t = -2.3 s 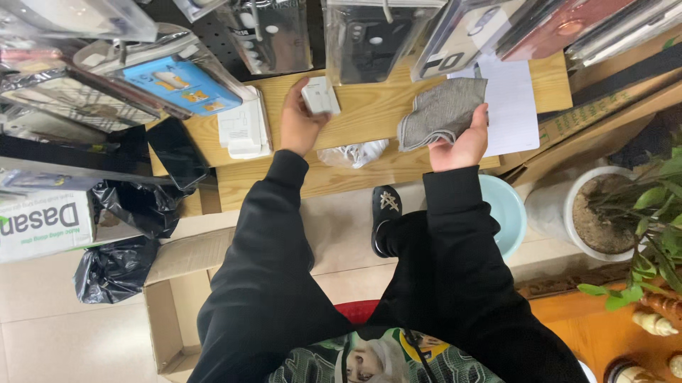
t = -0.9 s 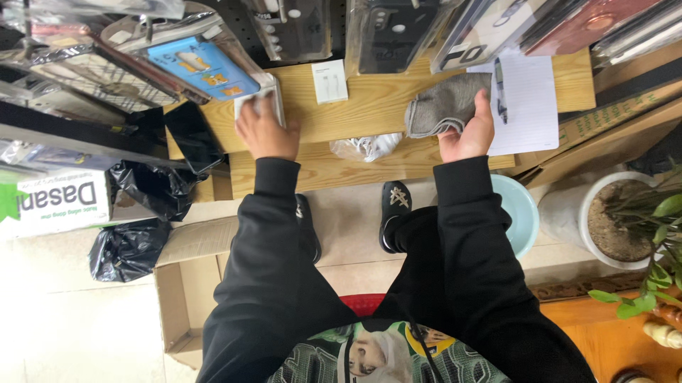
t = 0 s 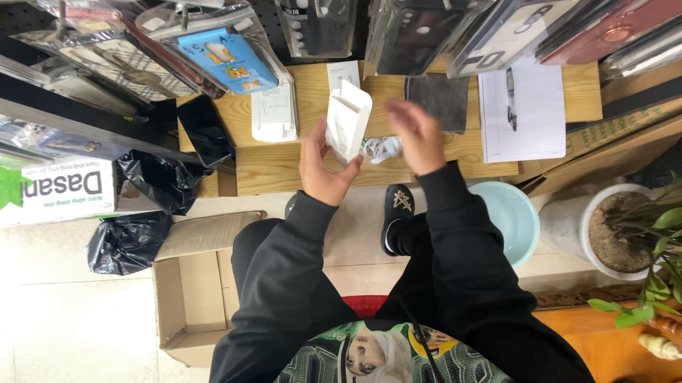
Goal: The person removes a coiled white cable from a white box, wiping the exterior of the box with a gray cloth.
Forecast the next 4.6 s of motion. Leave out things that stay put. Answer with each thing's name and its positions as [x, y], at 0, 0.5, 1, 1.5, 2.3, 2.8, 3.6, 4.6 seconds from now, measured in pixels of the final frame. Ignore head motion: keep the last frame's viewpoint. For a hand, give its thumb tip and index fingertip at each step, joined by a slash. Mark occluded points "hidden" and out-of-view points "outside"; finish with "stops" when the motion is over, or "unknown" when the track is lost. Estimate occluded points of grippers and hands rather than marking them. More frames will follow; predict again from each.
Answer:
white folding carton with flaps: [347, 122] [363, 130] [365, 122] [355, 131] [353, 141] [354, 137] [356, 130] [334, 105]
left hand: [360, 162]/[322, 124] [378, 169]/[335, 115] [377, 167]/[339, 114] [339, 134]/[346, 124] [353, 154]/[355, 134] [351, 147]/[343, 139] [353, 144]/[345, 127] [329, 133]/[299, 97]
right hand: [390, 118]/[389, 105] [362, 171]/[375, 105] [370, 153]/[374, 107] [378, 129]/[370, 124] [371, 141]/[371, 134] [373, 141]/[375, 139] [371, 140]/[375, 125] [366, 144]/[371, 122]

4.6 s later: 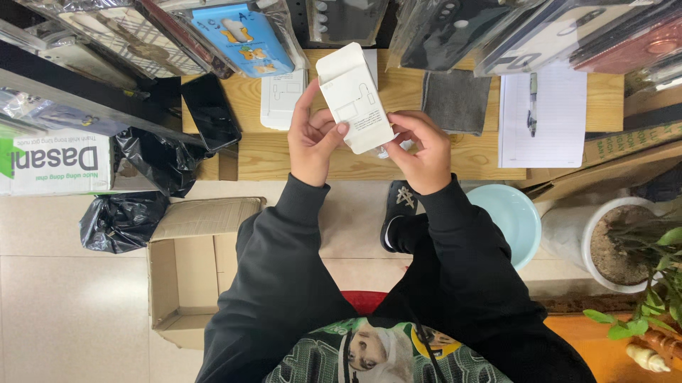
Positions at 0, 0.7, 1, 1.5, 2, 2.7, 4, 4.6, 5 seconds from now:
white folding carton with flaps: [355, 100] [351, 114] [350, 122] [344, 118] [367, 123] [360, 148] [361, 182] [369, 190] [364, 193]
left hand: [345, 128]/[316, 88] [355, 133]/[311, 86] [370, 165]/[326, 91] [368, 145]/[320, 102] [387, 149]/[371, 132] [381, 168]/[346, 136] [355, 173]/[387, 149] [362, 171]/[395, 148] [355, 169]/[390, 156]
right hand: [383, 143]/[391, 120] [381, 149]/[386, 138] [393, 137]/[384, 143] [380, 143]/[390, 128] [360, 172]/[372, 134] [382, 173]/[405, 139] [389, 168]/[395, 153] [387, 167]/[391, 165] [392, 169]/[393, 172]

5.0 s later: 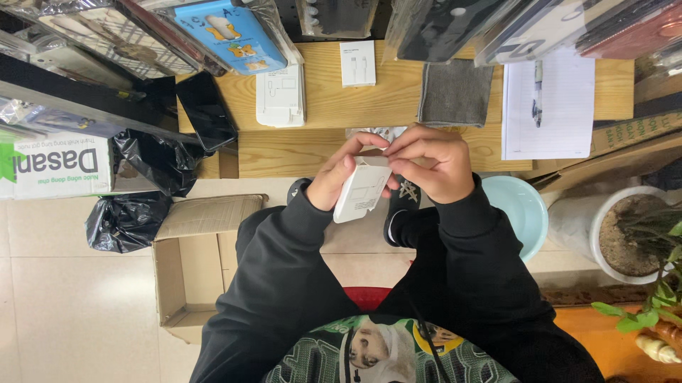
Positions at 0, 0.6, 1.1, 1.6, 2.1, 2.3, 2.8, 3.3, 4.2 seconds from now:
white folding carton with flaps: [361, 189] [366, 189] [366, 182] [363, 179] [364, 173] [363, 168] [367, 166] [366, 166] [381, 145]
left hand: [351, 165]/[388, 150] [363, 162]/[390, 152] [348, 147]/[371, 146] [334, 153]/[353, 147] [351, 160]/[357, 146] [359, 150]/[363, 138] [362, 146]/[358, 138] [363, 145]/[363, 141] [357, 129]/[368, 120]
right hand: [389, 164]/[391, 167] [388, 159]/[389, 157] [383, 169]/[387, 151] [381, 159]/[384, 147] [383, 153]/[385, 143] [379, 148]/[385, 140] [380, 147]/[386, 137] [380, 156]/[385, 141] [386, 121]/[392, 128]

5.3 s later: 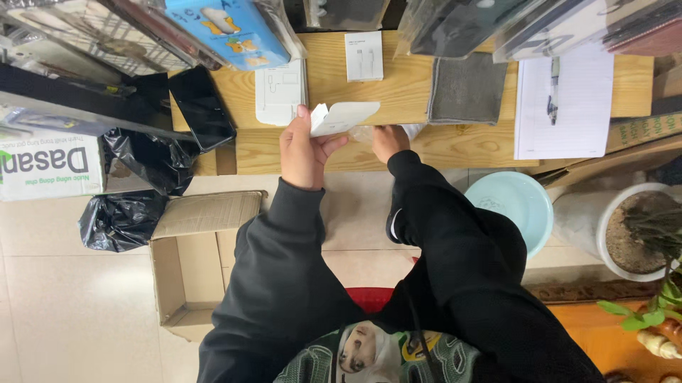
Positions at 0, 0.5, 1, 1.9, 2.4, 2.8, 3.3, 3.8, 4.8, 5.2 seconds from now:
white folding carton with flaps: [341, 118] [364, 130] [363, 129] [365, 115] [370, 124] [374, 127] [356, 124] [332, 163] [364, 216] [368, 217]
coiled white cable: hidden hidden hidden [415, 126] [406, 116] [406, 123] [418, 116] [415, 139] [414, 184] [415, 182]
left hand: [302, 112]/[326, 119] [349, 163]/[341, 127] [360, 167]/[339, 126] [380, 147]/[356, 103] [381, 154]/[359, 109] [386, 152]/[365, 110] [366, 134]/[343, 117] [333, 128]/[361, 152] [386, 173]/[401, 182] [387, 172]/[401, 180]
right hand: [375, 135]/[374, 133] [391, 145]/[390, 140] [372, 134]/[381, 128] [424, 137]/[434, 121] [411, 132]/[428, 115] [411, 135]/[424, 114] [424, 138]/[425, 119] [431, 141]/[421, 130] [433, 163]/[438, 165] [434, 161]/[439, 165]

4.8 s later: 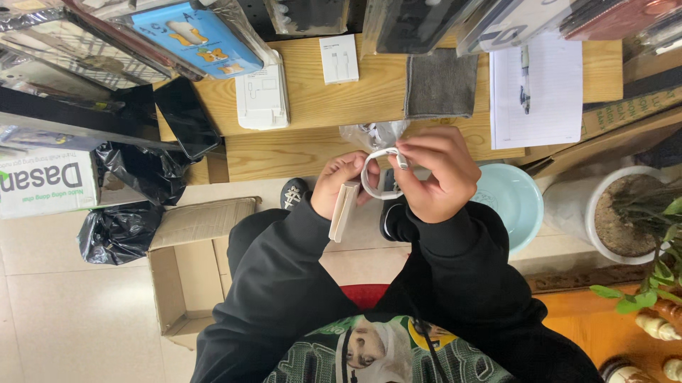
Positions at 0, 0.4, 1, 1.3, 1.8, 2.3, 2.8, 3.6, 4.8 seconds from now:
white folding carton with flaps: [343, 210] [347, 210] [341, 205] [351, 200] [357, 209] [359, 203] [361, 193] stops
coiled white cable: [384, 173] [386, 172] [367, 151] [361, 145] [365, 149] [372, 170] [382, 158] [381, 169] [365, 161]
left hand: [361, 166]/[377, 174] [362, 166]/[377, 173] [344, 156]/[355, 162] [348, 153]/[356, 158] [355, 158]/[364, 161] [365, 165]/[353, 158] [353, 166]/[354, 165] [357, 172]/[360, 170] [356, 158]/[354, 141]
right hand: [393, 150]/[398, 151] [394, 148]/[399, 151] [389, 143]/[391, 140] [376, 146]/[383, 144] [373, 150]/[382, 129] [358, 168]/[360, 153] [367, 162]/[372, 146] [370, 170]/[372, 150] [362, 161]/[361, 150]

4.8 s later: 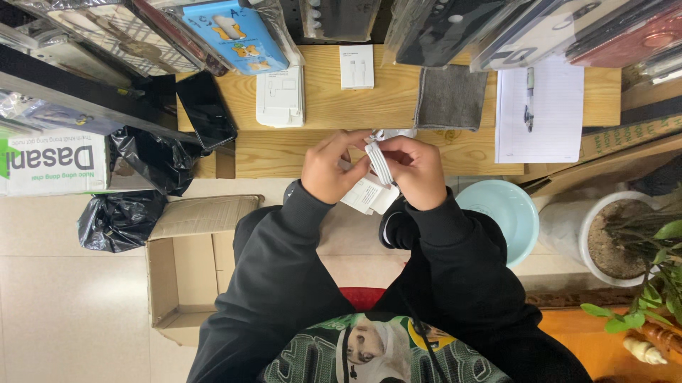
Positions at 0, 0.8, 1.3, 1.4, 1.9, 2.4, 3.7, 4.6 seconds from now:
white folding carton with flaps: [369, 194] [349, 146] [369, 152] [369, 159] [368, 163] [368, 168] [367, 171] [384, 157]
coiled white cable: [378, 163] [390, 132] [391, 126] [390, 127] [387, 138] [388, 136] [384, 159] [396, 152]
left hand: [370, 158]/[370, 143] [325, 118]/[331, 131] [368, 155]/[364, 125] [365, 157]/[363, 132] [365, 168]/[360, 145] [369, 170]/[362, 143] [374, 175]/[375, 149] [388, 187]/[381, 137]
right hand: [375, 163]/[375, 152] [398, 144]/[405, 133] [401, 140]/[410, 130] [399, 141]/[409, 130] [399, 147]/[408, 131] [401, 146]/[407, 129] [387, 158]/[383, 154] [401, 141]/[399, 135]

